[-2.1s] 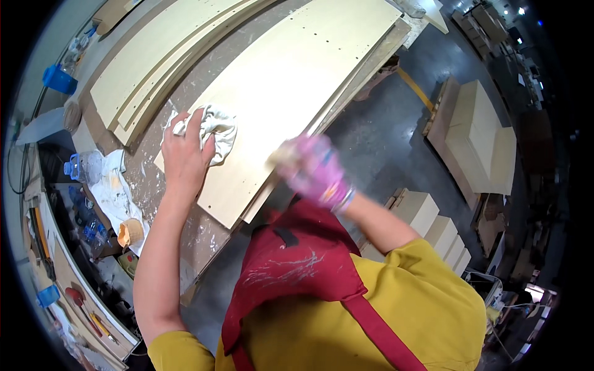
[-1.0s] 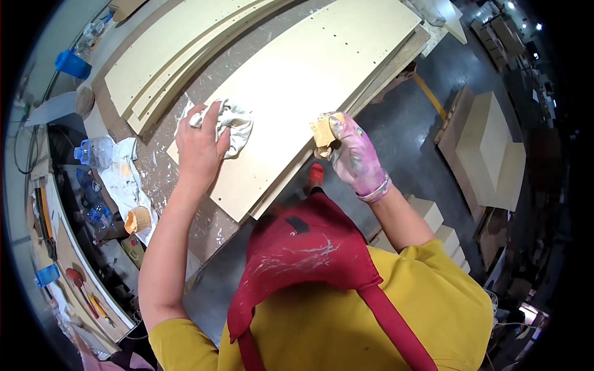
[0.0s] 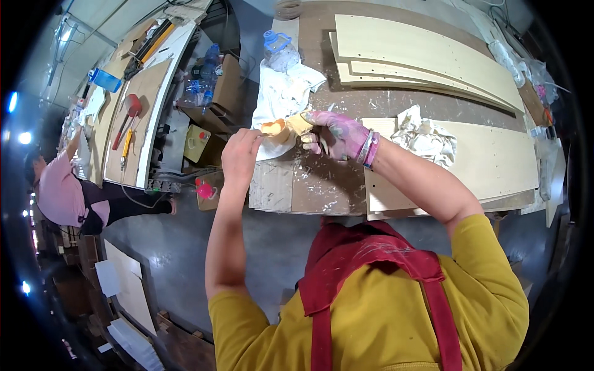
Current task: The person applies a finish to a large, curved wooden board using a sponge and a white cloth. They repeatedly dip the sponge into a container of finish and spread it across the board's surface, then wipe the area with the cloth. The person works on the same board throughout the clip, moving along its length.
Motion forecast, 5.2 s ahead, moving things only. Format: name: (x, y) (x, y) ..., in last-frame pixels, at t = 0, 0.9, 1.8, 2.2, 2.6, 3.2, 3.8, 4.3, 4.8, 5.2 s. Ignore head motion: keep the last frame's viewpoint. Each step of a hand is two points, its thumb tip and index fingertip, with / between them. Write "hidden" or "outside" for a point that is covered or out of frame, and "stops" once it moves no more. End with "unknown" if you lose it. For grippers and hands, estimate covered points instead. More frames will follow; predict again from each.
crumpled white cloth: (423, 139) (423, 139) (423, 139) (423, 139) (423, 139) (423, 139) (423, 139) (423, 139) (437, 153) (437, 153)
yellow sponge: (299, 123) (281, 121) (282, 114) (291, 118) (283, 119) (284, 116) (284, 104) (456, 218) (401, 217) (399, 220)
small applicator stick: (266, 133) (255, 126) (262, 125) (258, 123) (262, 127) stops
left hand: (260, 140)/(258, 135) (243, 125)/(240, 128) (255, 123)/(250, 125) (243, 123)/(242, 128) (250, 127)/(247, 131) (255, 125)/(250, 128) (252, 124)/(249, 124) (434, 144)/(439, 115) (438, 150)/(440, 124) (440, 150)/(441, 125)
right hand: (307, 115)/(299, 120) (281, 120)/(290, 110) (284, 110)/(289, 107) (288, 117)/(298, 110) (283, 114)/(291, 108) (284, 110)/(288, 106) (288, 94)/(289, 93) (457, 216)/(466, 201) (392, 226)/(407, 209) (393, 231)/(403, 211)

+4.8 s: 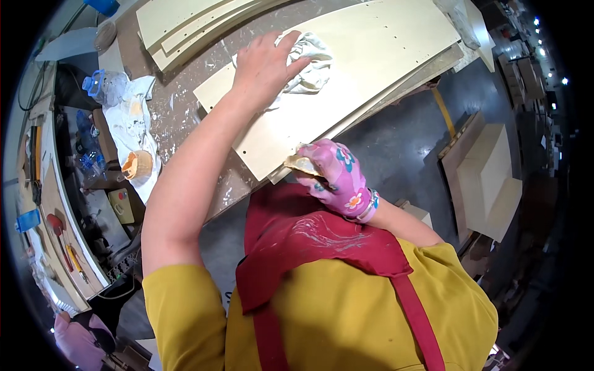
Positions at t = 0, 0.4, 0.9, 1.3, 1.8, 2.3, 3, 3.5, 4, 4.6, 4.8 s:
crumpled white cloth: (301, 65) (301, 65) (294, 71) (295, 68) (292, 68) (289, 68) (327, 53) (326, 55) (326, 53) (322, 59) (320, 59)
yellow sponge: (301, 164) (304, 166) (312, 153) (341, 133) (323, 142) (365, 114) (387, 97) (363, 115) (391, 94) (370, 103) (422, 70)
left hand: (306, 60)/(293, 32) (307, 59)/(293, 32) (302, 61)/(291, 35) (301, 60)/(288, 35) (301, 61)/(288, 35) (297, 62)/(287, 37) (343, 53)/(340, 29) (340, 52)/(339, 30) (338, 50)/(339, 28) (331, 54)/(335, 31) (331, 54)/(333, 32)
right hand: (299, 178)/(299, 152) (307, 179)/(300, 155) (318, 169)/(315, 145) (341, 144)/(342, 123) (324, 162)/(321, 137) (359, 127)/(364, 100) (380, 107)/(389, 88) (360, 130)/(362, 105) (384, 106)/(392, 85) (369, 114)/(372, 95) (417, 75)/(417, 66)

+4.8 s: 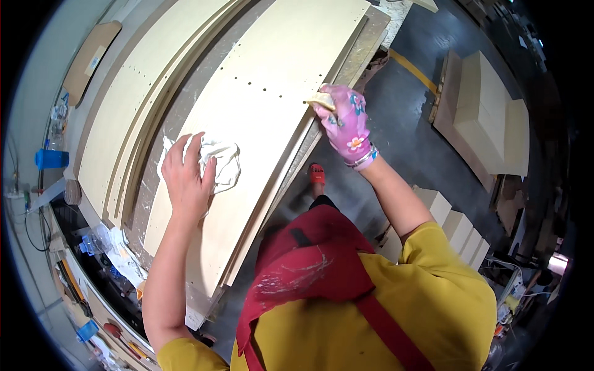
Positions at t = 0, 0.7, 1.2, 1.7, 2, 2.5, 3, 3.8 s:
crumpled white cloth: (211, 164) (237, 110) (237, 110) (234, 112) (232, 114) stops
yellow sponge: (320, 101) (318, 106) (339, 70) (320, 100) (340, 64) (338, 65) (350, 49) (369, 16)
left hand: (212, 161)/(201, 136) (239, 103)/(232, 82) (236, 104)/(230, 83) (233, 109)/(229, 87) (232, 111)/(226, 89) (230, 115)/(225, 93) stops
right hand: (317, 113)/(311, 102) (312, 120)/(311, 101) (332, 76)/(338, 61) (319, 111)/(316, 92) (338, 73)/(336, 60) (339, 67)/(338, 52) (350, 54)/(347, 42) (368, 19)/(371, 13)

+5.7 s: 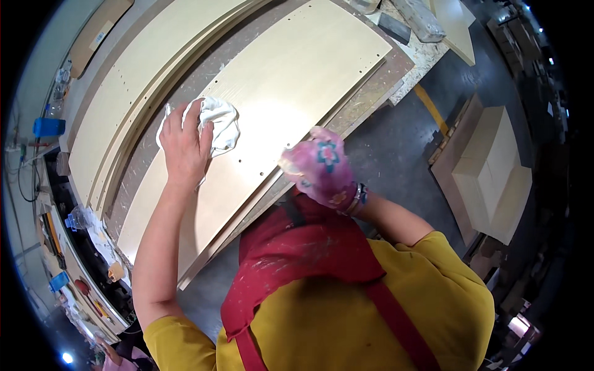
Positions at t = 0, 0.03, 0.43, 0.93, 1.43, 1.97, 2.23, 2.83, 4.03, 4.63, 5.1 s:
crumpled white cloth: (210, 126) (209, 127) (211, 126) (212, 124) (209, 126) (210, 127) (210, 127) (211, 127) (175, 183) (173, 182) (170, 194)
yellow sponge: (289, 165) (288, 165) (344, 116) (297, 155) (330, 118) (352, 98) (358, 88) (389, 65) (232, 228) (298, 177) (267, 187)
left hand: (209, 125)/(199, 102) (209, 125)/(199, 102) (210, 123)/(202, 100) (211, 119)/(200, 98) (208, 123)/(198, 101) (207, 124)/(199, 103) (206, 125)/(198, 103) (209, 122)/(201, 100) (174, 179)/(162, 159) (174, 179)/(162, 160) (167, 189)/(158, 170)
right hand: (295, 166)/(293, 147) (287, 172)/(283, 154) (340, 116)/(347, 98) (309, 154)/(291, 146) (345, 124)/(322, 113) (357, 108)/(341, 94) (365, 97)/(351, 81) (394, 74)/(386, 57) (243, 224)/(229, 223) (304, 184)/(292, 167) (286, 188)/(257, 180)

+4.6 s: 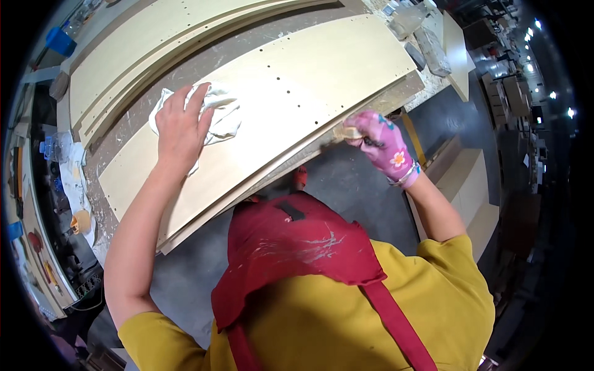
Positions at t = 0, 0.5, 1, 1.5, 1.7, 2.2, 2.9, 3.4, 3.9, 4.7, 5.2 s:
crumpled white cloth: (206, 115) (198, 126) (198, 124) (198, 124) (199, 122) (198, 121) (202, 118) (188, 123) (189, 122) (176, 134) (171, 135)
yellow sponge: (347, 133) (315, 137) (323, 131) (335, 126) (252, 183) (217, 208) (205, 214) (176, 232) (193, 221) (325, 124) (388, 92)
left hand: (208, 111)/(204, 87) (197, 120)/(196, 96) (197, 119)/(197, 95) (198, 117)/(199, 93) (200, 117)/(201, 93) (204, 116)/(203, 92) (206, 114)/(205, 91) (191, 121)/(190, 96) (191, 119)/(191, 93) (167, 133)/(171, 107) (167, 135)/(167, 110)
right hand: (350, 141)/(346, 122) (330, 143)/(312, 126) (335, 139)/(319, 123) (342, 135)/(334, 117) (265, 187)/(246, 174) (233, 208)/(211, 203) (217, 220)/(197, 208) (192, 233)/(171, 229) (209, 226)/(190, 223) (325, 135)/(325, 112) (384, 99)/(386, 88)

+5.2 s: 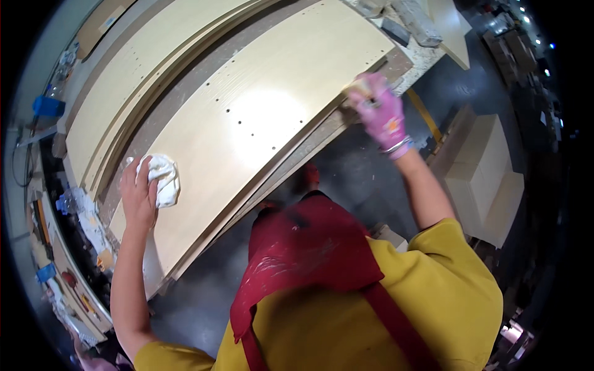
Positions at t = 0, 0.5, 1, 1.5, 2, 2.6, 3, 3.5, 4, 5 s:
crumpled white cloth: (156, 181) (297, 108) (185, 244) (211, 224) (165, 264) (181, 258) (164, 231) (108, 216) (178, 121) (176, 189)
yellow sponge: (357, 89) (317, 41) (319, 43) (319, 41) (325, 40) (327, 43) (325, 46) (328, 46) (336, 47) (109, 208)
left hand: (152, 181)/(147, 160) (312, 127)/(304, 91) (193, 252)/(173, 232) (219, 228)/(200, 205) (169, 266)/(150, 260) (179, 274)/(167, 263) (163, 234)/(150, 224) (103, 209)/(97, 206) (196, 99)/(187, 97) (190, 186)/(168, 169)
right hand: (354, 99)/(354, 85) (317, 33)/(312, 34) (317, 37)/(314, 33) (319, 37)/(315, 33) (325, 34)/(322, 31) (327, 36)/(323, 31) (322, 37)/(318, 32) (329, 41)/(324, 36) (338, 41)/(334, 36) (108, 213)/(109, 201)

